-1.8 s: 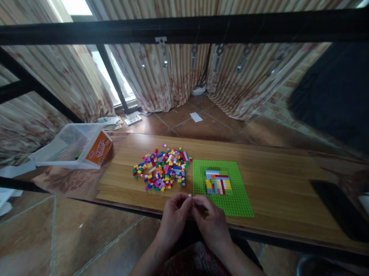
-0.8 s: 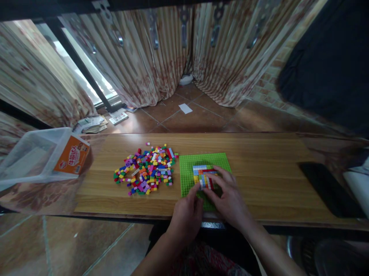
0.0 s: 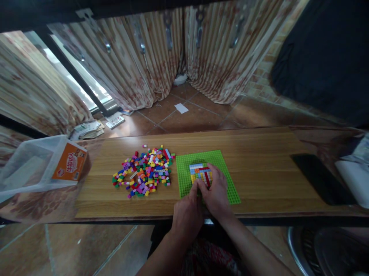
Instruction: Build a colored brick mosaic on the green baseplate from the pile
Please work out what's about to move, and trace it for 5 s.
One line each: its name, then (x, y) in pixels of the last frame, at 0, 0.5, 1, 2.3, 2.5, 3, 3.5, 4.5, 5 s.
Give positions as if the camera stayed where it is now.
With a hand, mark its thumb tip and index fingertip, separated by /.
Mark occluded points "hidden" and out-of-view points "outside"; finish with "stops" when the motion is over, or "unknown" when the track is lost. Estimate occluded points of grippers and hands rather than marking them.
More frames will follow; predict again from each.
light purple brick: hidden hidden hidden hidden (122, 172) (144, 199) (189, 201) (194, 174) hidden
left hand: (198, 198)/(197, 181) (197, 207)/(202, 182) (199, 210)/(201, 182) (138, 207)/(140, 196) (139, 208)/(140, 196) (142, 208)/(143, 199) (194, 205)/(196, 201) (191, 179)/(192, 166) (191, 175)/(189, 164)
right hand: (200, 179)/(208, 165) (218, 185)/(215, 175) (211, 185)/(210, 175) (132, 177)/(129, 173) (124, 172)/(124, 172) (148, 193)/(144, 194) (193, 194)/(192, 199) (202, 168)/(207, 158) (197, 171)/(203, 160)

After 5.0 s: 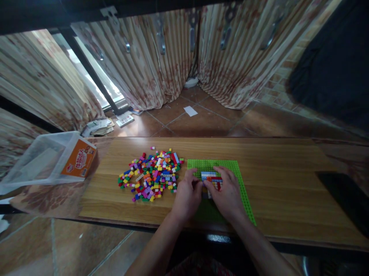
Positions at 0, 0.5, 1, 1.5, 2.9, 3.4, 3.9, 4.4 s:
small magenta brick: hidden hidden hidden hidden hidden (179, 197) (186, 203) (213, 190)
lilac brick: hidden hidden hidden hidden (146, 174) (175, 197) (178, 203) (181, 208)
left hand: (201, 183)/(199, 171) (200, 183)/(198, 171) (203, 182)/(200, 171) (205, 184)/(201, 172) (148, 174)/(149, 173) (175, 198)/(179, 195) (182, 205)/(186, 203) (182, 208)/(186, 207)
right hand: (207, 179)/(214, 167) (207, 180)/(211, 168) (222, 178)/(215, 170) (222, 178)/(219, 169) (222, 176)/(221, 168) (183, 199)/(176, 196) (187, 202)/(185, 207) (216, 192)/(212, 190)

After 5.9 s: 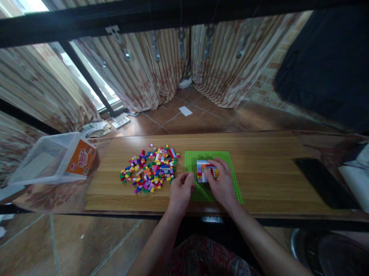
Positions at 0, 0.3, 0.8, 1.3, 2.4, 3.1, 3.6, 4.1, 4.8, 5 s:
small yellow brick: hidden (185, 186) (181, 189) (184, 196) (189, 198) hidden hidden hidden hidden hidden
lilac brick: hidden (188, 191) (183, 195) (187, 194) hidden (203, 179) stops
left hand: (194, 174)/(196, 175) (189, 188)/(188, 179) (180, 193)/(179, 181) (184, 200)/(184, 186) (190, 201)/(190, 195) (175, 187)/(176, 183) (176, 185)/(179, 173) (199, 187)/(199, 174) (199, 191)/(199, 177) (200, 193)/(201, 177)
right hand: (208, 170)/(210, 162) (212, 179)/(207, 171) (190, 200)/(190, 196) (190, 198)/(185, 194) (189, 201)/(188, 203) (205, 181)/(202, 183) (204, 175)/(202, 178) (204, 173)/(205, 176) (221, 176)/(222, 169) (214, 181)/(217, 169)

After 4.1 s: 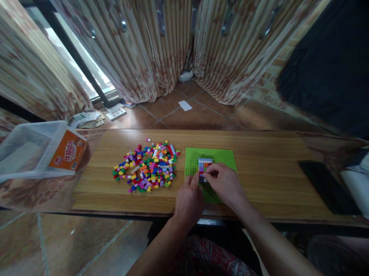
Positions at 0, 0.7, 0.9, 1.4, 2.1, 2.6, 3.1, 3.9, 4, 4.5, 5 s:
small purple brick: hidden hidden hidden hidden (172, 181) (172, 194) (175, 196) hidden hidden hidden hidden
dark green brick: hidden hidden hidden hidden hidden hidden hidden (175, 161) (176, 161) (173, 170) (174, 178)
small yellow brick: hidden hidden hidden hidden hidden hidden hidden hidden hidden (170, 170) (158, 191)
left hand: (199, 188)/(200, 173) (199, 192)/(199, 177) (201, 194)/(201, 177) (166, 207)/(173, 199) (165, 199)/(168, 189) (176, 196)/(175, 190) (176, 199)/(176, 196) (153, 194)/(154, 186) (153, 194)/(155, 186) (158, 192)/(157, 183) (162, 193)/(163, 195)
right hand: (206, 173)/(206, 176) (224, 177)/(225, 169) (216, 182)/(219, 168) (185, 189)/(179, 184) (174, 184)/(171, 180) (186, 202)/(181, 198) (188, 205)/(182, 199) (177, 164)/(172, 161) (177, 165)/(175, 161) (172, 173)/(170, 172) (162, 191)/(161, 191)

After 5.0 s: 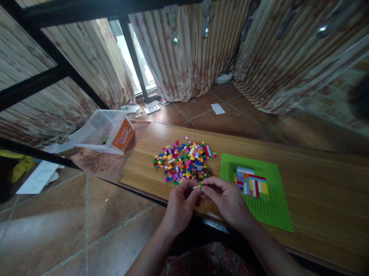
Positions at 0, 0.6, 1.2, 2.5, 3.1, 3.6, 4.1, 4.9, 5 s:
dark green brick: (212, 178) (215, 191) hidden hidden hidden hidden hidden hidden hidden
small blue brick: hidden hidden hidden hidden (203, 176) (206, 182) (203, 180) (196, 172) (199, 173)
left hand: (205, 189)/(202, 191) (205, 190)/(205, 193) (208, 194)/(205, 200) (178, 167)/(179, 167) (204, 181)/(206, 178) (210, 184)/(208, 190) (205, 181)/(204, 186) (198, 173)/(198, 176) (200, 174)/(200, 180)
right hand: (203, 187)/(200, 187) (215, 186)/(209, 190) (203, 191)/(202, 197) (184, 157)/(183, 156) (209, 173)/(205, 183) (208, 180)/(207, 186) (217, 173)/(211, 181) (207, 168)/(200, 166) (207, 173)/(201, 171)

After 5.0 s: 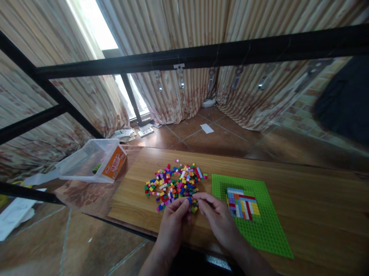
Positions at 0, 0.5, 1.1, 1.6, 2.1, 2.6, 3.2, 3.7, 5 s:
small blue brick: (190, 199) (216, 228) (231, 217) (234, 209) (234, 211) hidden hidden hidden hidden
left hand: (191, 201)/(192, 207) (222, 231)/(220, 236) (233, 219)/(233, 217) (235, 214)/(230, 210) (233, 211)/(232, 214) (199, 217)/(195, 220) (175, 200)/(173, 196) (145, 193)/(146, 185) (182, 203)/(181, 207)
right hand: (198, 199)/(193, 197) (216, 234)/(210, 226) (243, 231)/(236, 227) (260, 228)/(253, 221) (267, 228)/(256, 222) (213, 213)/(208, 213) (197, 188)/(197, 186) (195, 195)/(196, 191) (181, 202)/(181, 207)

